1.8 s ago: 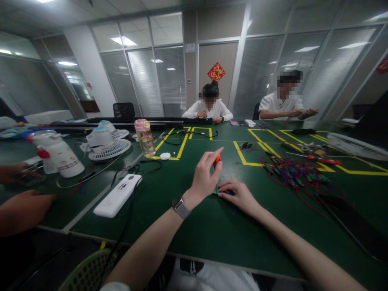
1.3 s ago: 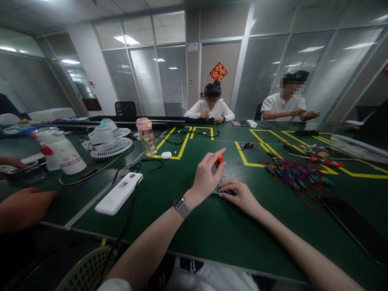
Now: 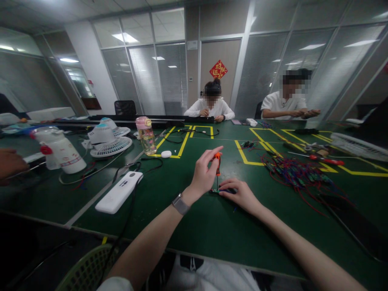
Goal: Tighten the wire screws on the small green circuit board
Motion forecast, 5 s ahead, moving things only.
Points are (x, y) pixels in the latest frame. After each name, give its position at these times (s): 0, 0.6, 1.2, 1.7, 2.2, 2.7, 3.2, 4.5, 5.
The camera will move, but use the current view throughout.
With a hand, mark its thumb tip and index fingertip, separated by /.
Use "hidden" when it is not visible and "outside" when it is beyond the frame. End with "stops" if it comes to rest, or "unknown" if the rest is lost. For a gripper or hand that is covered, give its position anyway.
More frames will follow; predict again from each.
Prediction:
left hand: (217, 158)/(224, 148) (219, 158)/(225, 148) (225, 161)/(227, 153) (226, 162)/(227, 154) (225, 162)/(227, 154) (221, 160)/(225, 150) (221, 159)/(227, 151) (220, 159)/(227, 150) (226, 163)/(231, 152)

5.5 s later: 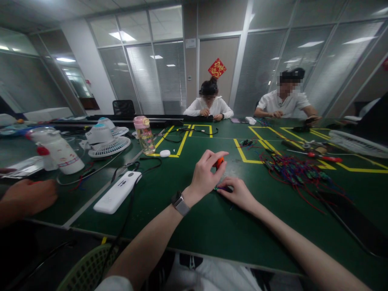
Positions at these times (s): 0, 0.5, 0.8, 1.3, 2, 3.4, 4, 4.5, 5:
left hand: (224, 163)/(228, 154) (224, 162)/(229, 155) (224, 163)/(228, 153) (219, 157)/(225, 148) (223, 160)/(226, 152) (220, 157)/(223, 148) (216, 156)/(221, 145) (216, 155)/(220, 147) (221, 158)/(223, 150)

